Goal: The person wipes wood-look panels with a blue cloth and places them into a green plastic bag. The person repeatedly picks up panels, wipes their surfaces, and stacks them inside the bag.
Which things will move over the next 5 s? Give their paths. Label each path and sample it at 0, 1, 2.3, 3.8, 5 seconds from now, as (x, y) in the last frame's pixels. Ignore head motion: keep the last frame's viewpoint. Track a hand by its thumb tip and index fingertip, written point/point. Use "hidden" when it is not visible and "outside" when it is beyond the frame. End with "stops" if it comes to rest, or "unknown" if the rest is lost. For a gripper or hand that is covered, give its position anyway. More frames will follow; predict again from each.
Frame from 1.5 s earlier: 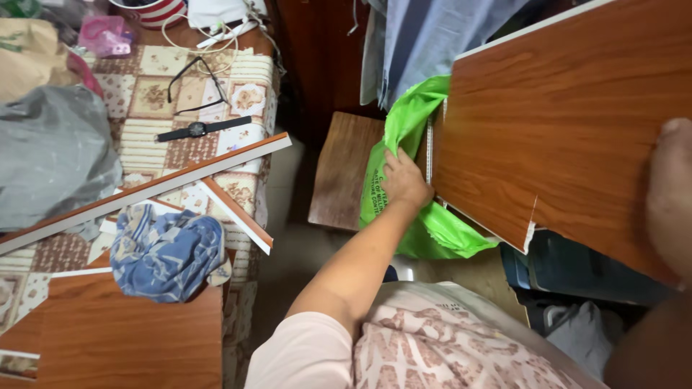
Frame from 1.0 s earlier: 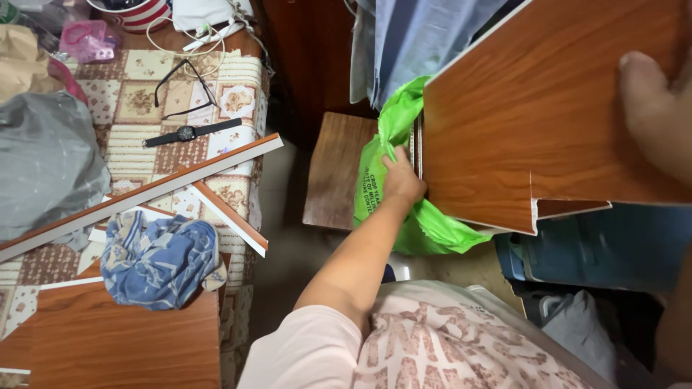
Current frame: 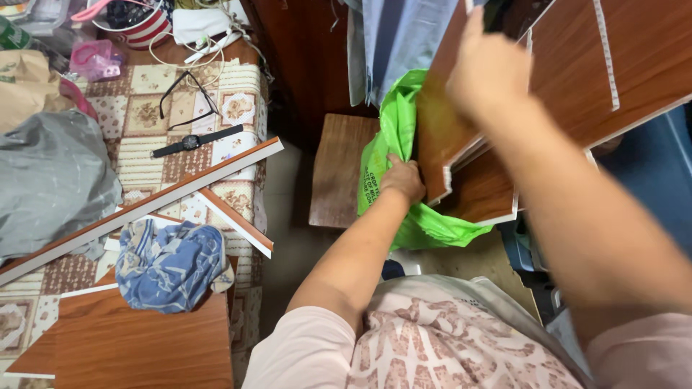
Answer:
blue patterned cloth: (171, 265) (171, 265) (108, 254) outside outside
green plastic bag: (398, 173) (405, 215) (318, 306) stops
large square wood-look panel: (143, 344) (143, 344) (92, 375) (79, 359) outside
left hand: (417, 186)/(408, 165) (408, 228)/(402, 191) outside outside outside
right hand: (468, 71)/(487, 3) (379, 176)/(372, 136) (105, 245)/(104, 237) outside outside

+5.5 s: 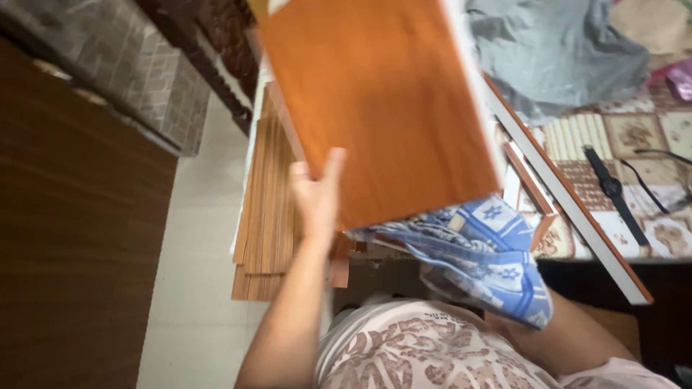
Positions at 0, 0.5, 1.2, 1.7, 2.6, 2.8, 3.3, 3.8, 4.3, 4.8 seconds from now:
blue patterned cloth: (481, 254) (425, 190) stops
large square wood-look panel: (378, 108) (301, 90) outside outside outside outside outside outside outside hidden
left hand: (336, 154)/(323, 161) (249, 152)/(268, 157) (501, 335)/(496, 314) outside outside outside outside outside outside outside
right hand: (461, 196)/(438, 188) (468, 164)/(443, 145) outside unknown

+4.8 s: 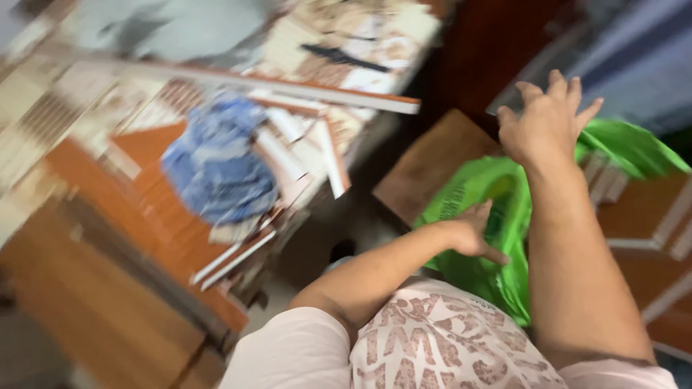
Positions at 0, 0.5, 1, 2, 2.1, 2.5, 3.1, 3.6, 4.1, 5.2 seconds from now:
blue patterned cloth: (222, 168) (222, 168) (208, 144) (195, 158) (187, 147) (196, 165) (213, 165) (210, 171) (224, 109) (184, 64)
green plastic bag: (497, 216) (407, 242) (407, 242) (407, 242) (407, 242) hidden hidden hidden hidden hidden
small orange wood-look panel: (189, 216) (189, 216) (189, 216) (203, 204) (198, 204) (198, 197) (191, 178) (212, 175) (215, 178) (110, 187)
left hand: (505, 260)/(485, 201) (272, 255)/(230, 233) (162, 323)/(104, 322) (269, 241)/(218, 222) (268, 233)/(211, 221) (262, 223)/(203, 220) (212, 214)/(163, 227) (224, 216)/(211, 213) (225, 216)/(203, 227) (129, 236)/(117, 243)
right hand: (502, 119)/(519, 92) (300, 193)/(292, 148) (221, 205)/(203, 143) (182, 196)/(159, 171) (169, 181)/(149, 155) (224, 208)/(190, 187) (251, 199)/(224, 176) (241, 220)/(201, 204) (218, 106)/(223, 98) (187, 70)/(179, 58)

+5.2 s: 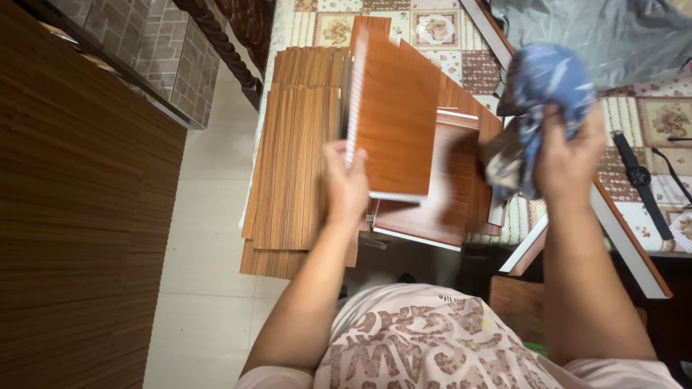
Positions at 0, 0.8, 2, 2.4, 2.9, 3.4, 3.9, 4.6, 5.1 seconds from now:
blue patterned cloth: (544, 103) (456, 154) (478, 154) (475, 154) (471, 138) (494, 131) (493, 127) (502, 126) (496, 127)
small orange wood-look panel: (395, 117) (360, 103) (446, 200) (442, 202) (440, 191) (447, 181) (440, 180) stops
left hand: (362, 151)/(350, 146) (330, 152)/(320, 145) (420, 204)/(401, 188) (420, 200)/(396, 179) (421, 196)/(394, 172) (430, 197)/(401, 175) (417, 187)/(393, 172) (404, 188)/(384, 171) (416, 192)/(394, 177)
right hand: (545, 113)/(551, 99) (456, 155)/(459, 132) (460, 151)/(485, 135) (457, 150)/(483, 138) (467, 142)/(490, 134) (509, 127)/(505, 126) (499, 128)/(494, 129) (505, 138)/(525, 134) (506, 154)/(514, 139)

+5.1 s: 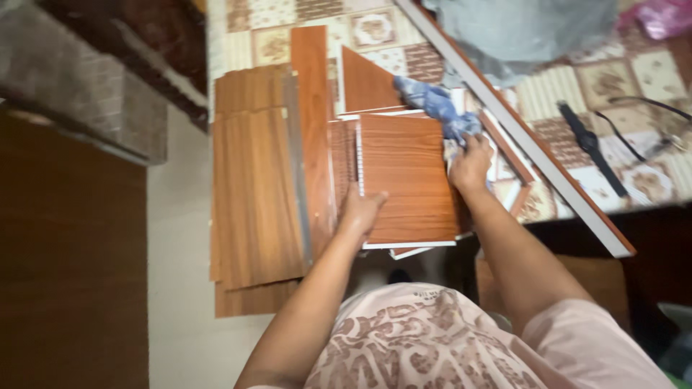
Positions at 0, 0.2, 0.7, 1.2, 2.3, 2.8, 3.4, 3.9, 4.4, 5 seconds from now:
blue patterned cloth: (449, 117) (477, 127) (410, 182) (418, 191) (482, 156) (443, 164) (434, 176) (416, 207) (414, 117) (385, 161)
small orange wood-look panel: (405, 180) (396, 184) (396, 193) (394, 190) (392, 178) (266, 176) (270, 185) stops
small reddish wood-look panel: (363, 153) (363, 153) (363, 153) (363, 153) (363, 153) (363, 153) (363, 153) (402, 189) (408, 197) (480, 135)
left hand: (384, 195)/(360, 184) (377, 197)/(363, 185) (369, 207)/(366, 186) (372, 204)/(368, 189) (369, 198)/(358, 188) (221, 200)/(219, 191) (402, 271)/(378, 274) (393, 249)/(399, 247) (393, 249)/(394, 248) (432, 213)/(434, 212)
right hand: (463, 141)/(468, 125) (492, 122)/(494, 116) (382, 196)/(383, 164) (395, 210)/(399, 183) (497, 148)/(498, 144) (459, 158)/(464, 153) (420, 184)/(427, 164) (390, 235)/(390, 208) (424, 101)/(428, 104) (455, 177)/(444, 181)

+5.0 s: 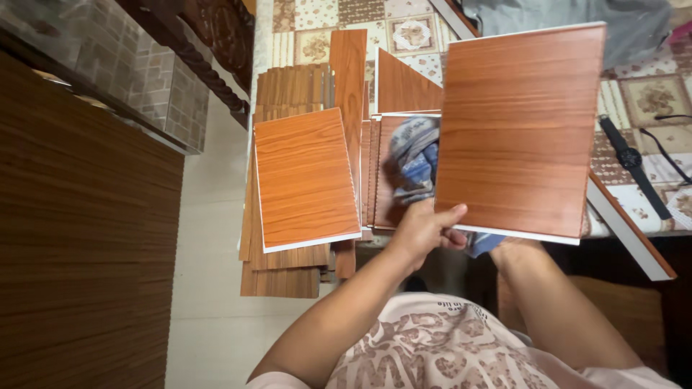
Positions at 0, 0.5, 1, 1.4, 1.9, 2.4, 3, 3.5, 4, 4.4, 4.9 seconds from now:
blue patterned cloth: (417, 160) (536, 164) (494, 182) (494, 182) (496, 168) (498, 179) (436, 183) (442, 144) (438, 151) (443, 195) (473, 192)
small reddish wood-look panel: (517, 135) (346, 112) (305, 177) (303, 178) stops
left hand: (462, 208)/(464, 208) (329, 190)/(329, 186) (283, 229)/(281, 229) (289, 215)/(254, 190) (298, 246)/(293, 217) (410, 243)/(388, 232) (393, 228)/(392, 227) (394, 221)/(393, 231) (393, 223)/(395, 230) (393, 224)/(394, 224) (432, 201)/(377, 175)
right hand: (486, 181)/(474, 184) (538, 143)/(547, 135) (357, 174)/(364, 159) (341, 181)/(349, 163) (448, 166)/(503, 146) (513, 154)/(513, 147) (397, 210)/(391, 181) (403, 150)/(405, 127) (402, 158)/(401, 135) (407, 220)/(402, 192) (443, 197)/(456, 169)

